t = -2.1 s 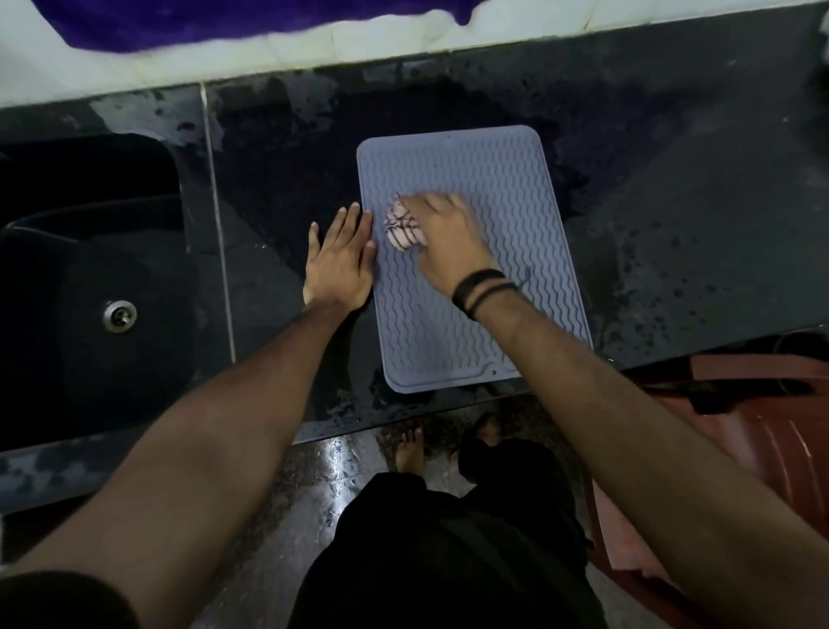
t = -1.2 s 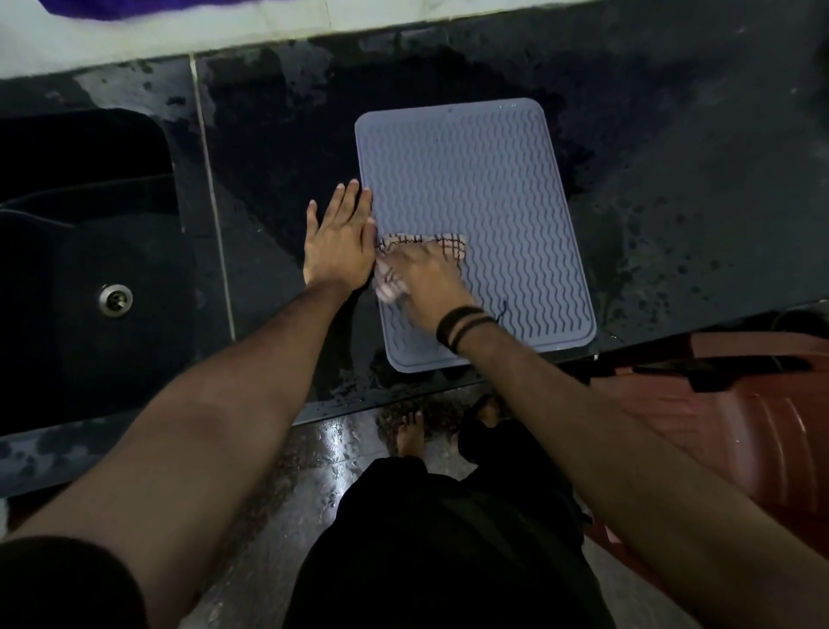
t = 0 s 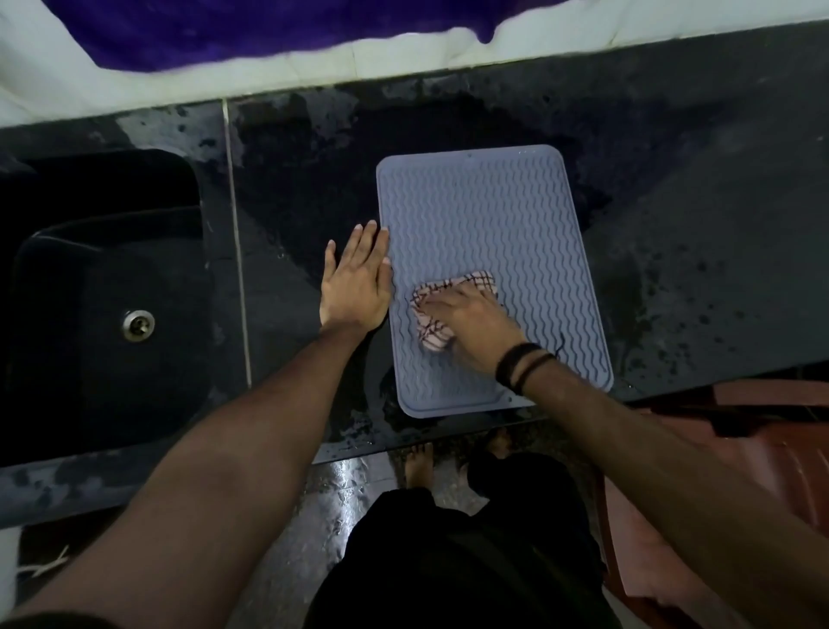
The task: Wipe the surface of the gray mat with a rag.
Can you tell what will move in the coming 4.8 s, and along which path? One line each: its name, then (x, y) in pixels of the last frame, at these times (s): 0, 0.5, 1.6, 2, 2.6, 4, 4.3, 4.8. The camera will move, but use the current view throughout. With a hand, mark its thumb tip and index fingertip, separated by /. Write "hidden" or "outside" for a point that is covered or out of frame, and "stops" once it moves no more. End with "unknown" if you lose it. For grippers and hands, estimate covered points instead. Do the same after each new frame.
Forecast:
checkered rag: (448, 305) (426, 227) (452, 188) (460, 148) (456, 155) (476, 157) (481, 170) (475, 176)
left hand: (382, 259)/(379, 229) (388, 263)/(380, 233) (397, 236)/(388, 206) (400, 238)/(394, 207) (401, 237)/(394, 207) (409, 238)/(394, 207) stops
right hand: (459, 332)/(425, 302) (420, 255)/(404, 220) (455, 193)/(432, 166) (469, 172)/(461, 137) (466, 168)/(448, 135) (478, 180)/(475, 144) (483, 192)/(479, 160) (463, 208)/(453, 164)

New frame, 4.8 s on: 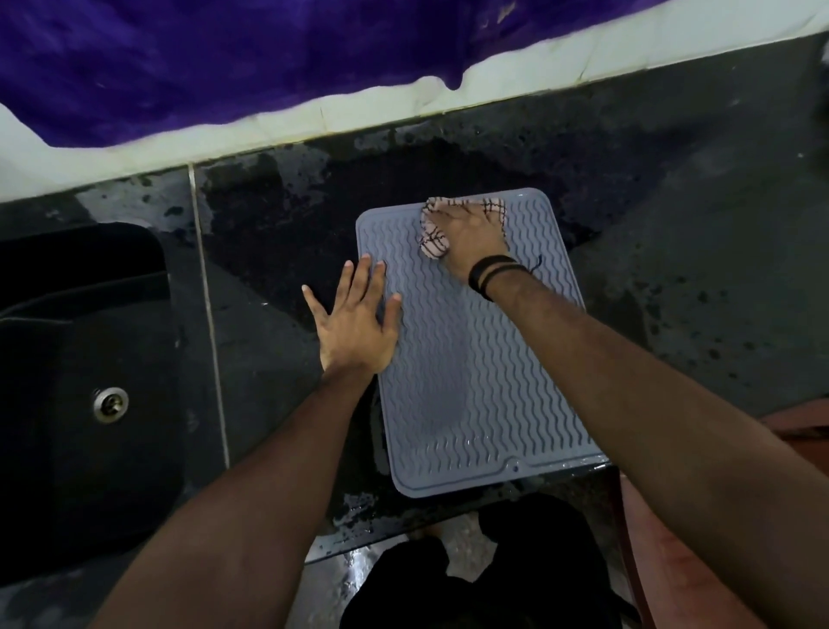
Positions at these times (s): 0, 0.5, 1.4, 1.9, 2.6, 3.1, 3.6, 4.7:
checkered rag: (456, 223) (439, 233) (446, 332) (424, 401) (432, 402) (478, 441) (492, 425) (538, 407)
right hand: (447, 257)/(433, 212) (443, 249)/(436, 216) (446, 365)/(421, 323) (421, 440)/(393, 391) (424, 436)/(402, 383) (496, 453)/(457, 424) (497, 464)/(460, 411) (545, 432)/(533, 386)

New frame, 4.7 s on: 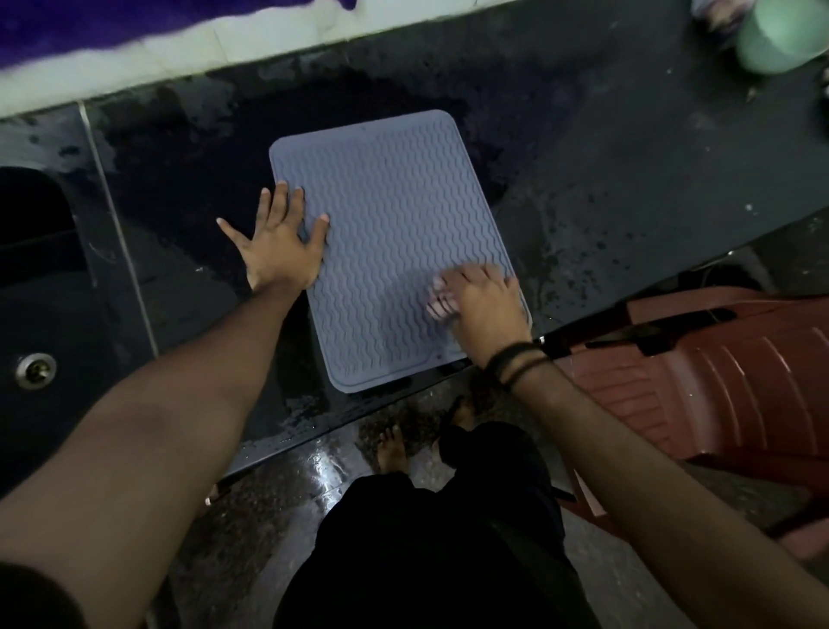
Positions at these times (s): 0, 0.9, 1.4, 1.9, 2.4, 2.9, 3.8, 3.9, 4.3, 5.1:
checkered rag: (452, 297) (432, 270) (461, 322) (459, 299) (490, 292) (503, 340) (509, 255) (504, 257) (527, 307) (492, 249)
left hand: (321, 216)/(295, 193) (321, 216)/(295, 190) (325, 217)/(294, 188) (404, 268)/(377, 233) (424, 286)/(387, 238) (425, 286)/(386, 238) (434, 291)/(390, 236) stops
right hand: (459, 317)/(446, 280) (425, 305)/(407, 261) (465, 353)/(433, 315) (452, 329)/(433, 288) (494, 313)/(481, 273) (507, 364)/(478, 328) (522, 278)/(499, 236) (502, 283)/(477, 243) (529, 331)/(502, 297) (496, 270)/(472, 230)

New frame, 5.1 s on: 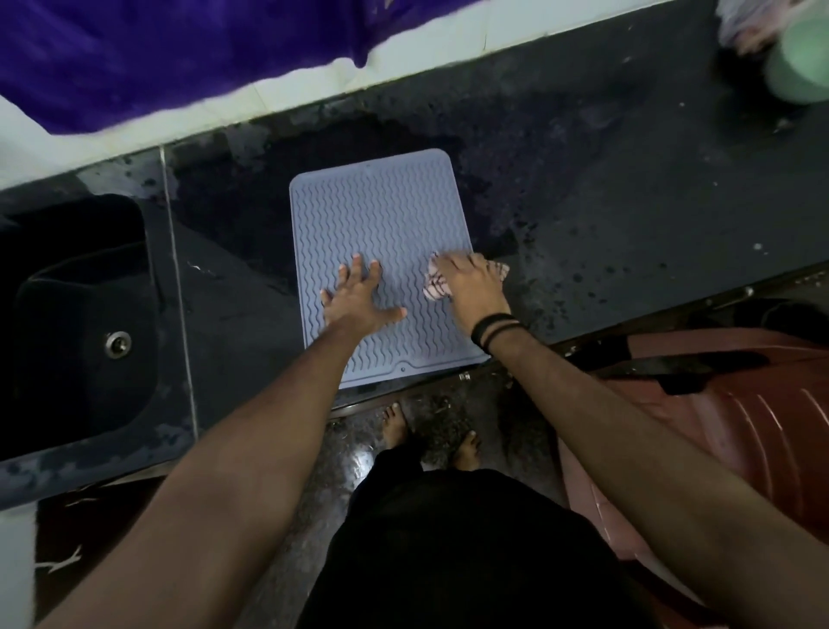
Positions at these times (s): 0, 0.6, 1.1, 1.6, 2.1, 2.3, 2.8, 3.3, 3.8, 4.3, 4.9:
checkered rag: (456, 276) (419, 262) (431, 316) (419, 270) (435, 207) (460, 244) (455, 210) (450, 236) (390, 191) (335, 165) (312, 171)
left hand: (403, 310)/(373, 260) (387, 270)/(363, 236) (381, 268)/(362, 238) (378, 267)/(361, 236) (407, 262)/(385, 226) (407, 263)/(386, 229) (407, 262)/(385, 227) (407, 259)/(384, 225) (396, 245)/(360, 207) (395, 244)/(361, 209) (394, 242)/(363, 212)
right hand: (457, 295)/(439, 259) (427, 283)/(417, 245) (430, 331)/(415, 307) (420, 285)/(405, 255) (443, 223)/(432, 190) (455, 261)/(444, 232) (460, 221)/(454, 197) (458, 247)/(444, 223) (391, 197)/(371, 180) (349, 171)/(324, 151) (322, 184)/(298, 160)

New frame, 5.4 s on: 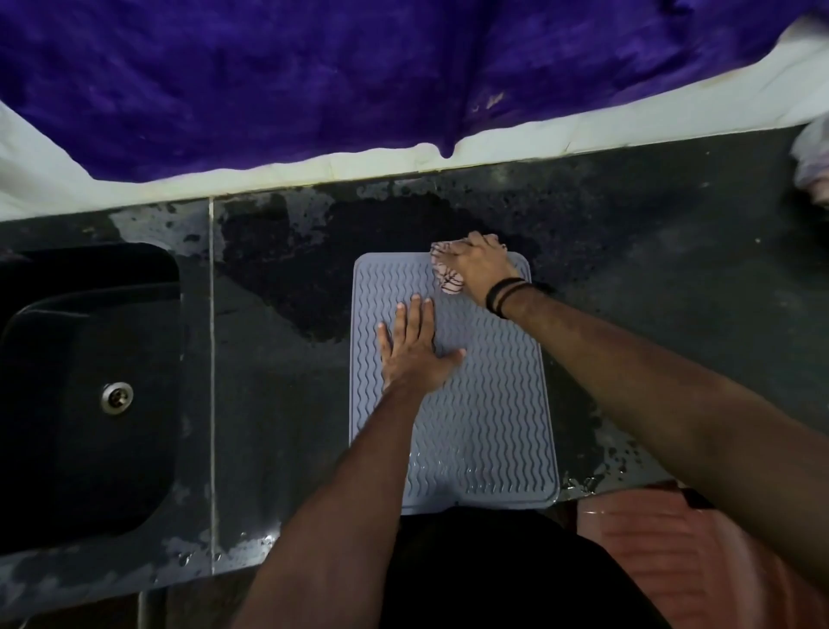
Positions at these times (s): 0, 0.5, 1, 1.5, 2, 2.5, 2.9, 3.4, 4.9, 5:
checkered rag: (460, 262) (526, 264) (474, 270) (457, 273) (431, 270) (383, 271) (406, 270) (483, 271) (501, 297) (515, 264)
right hand: (467, 269)/(442, 250) (526, 275)/(524, 258) (482, 278)/(468, 256) (438, 278)/(444, 261) (436, 271)/(425, 260) (389, 277)/(363, 261) (403, 281)/(401, 261) (485, 273)/(470, 261) (494, 301)/(499, 287) (509, 275)/(513, 251)

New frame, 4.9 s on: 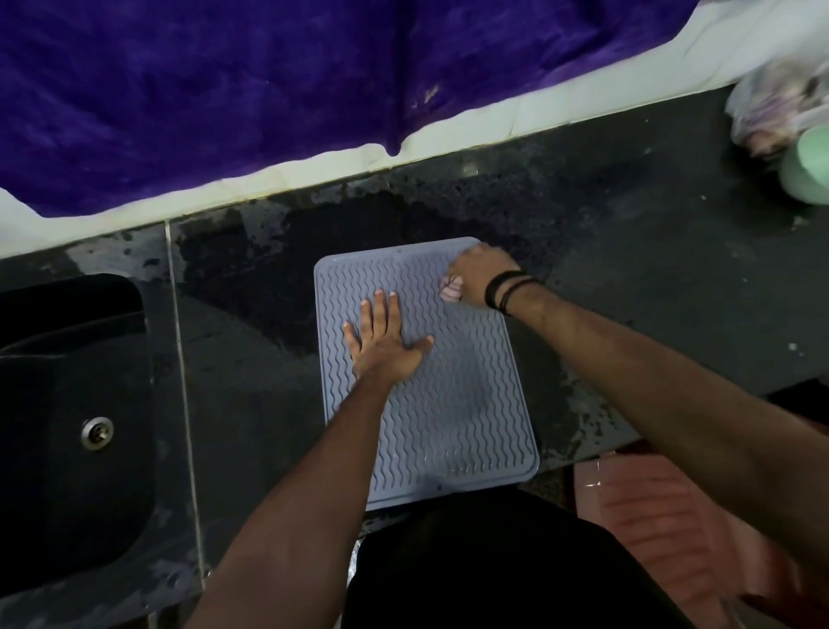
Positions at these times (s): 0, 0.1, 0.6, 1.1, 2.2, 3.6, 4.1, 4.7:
checkered rag: (461, 281) (470, 248) (487, 353) (433, 366) (437, 453) (441, 462) (454, 465) (348, 441)
left hand: (430, 337)/(390, 292) (430, 336)/(390, 293) (430, 335)/(390, 295) (372, 393)/(347, 336) (351, 411)/(337, 361) (325, 394)/(323, 359) (326, 392)/(323, 358) (316, 393)/(322, 360)
right hand: (454, 286)/(459, 273) (465, 259)/(468, 235) (487, 369)/(471, 337) (431, 395)/(418, 355) (440, 486)/(417, 445) (458, 481)/(424, 442) (475, 485)/(445, 442) (346, 466)/(327, 421)

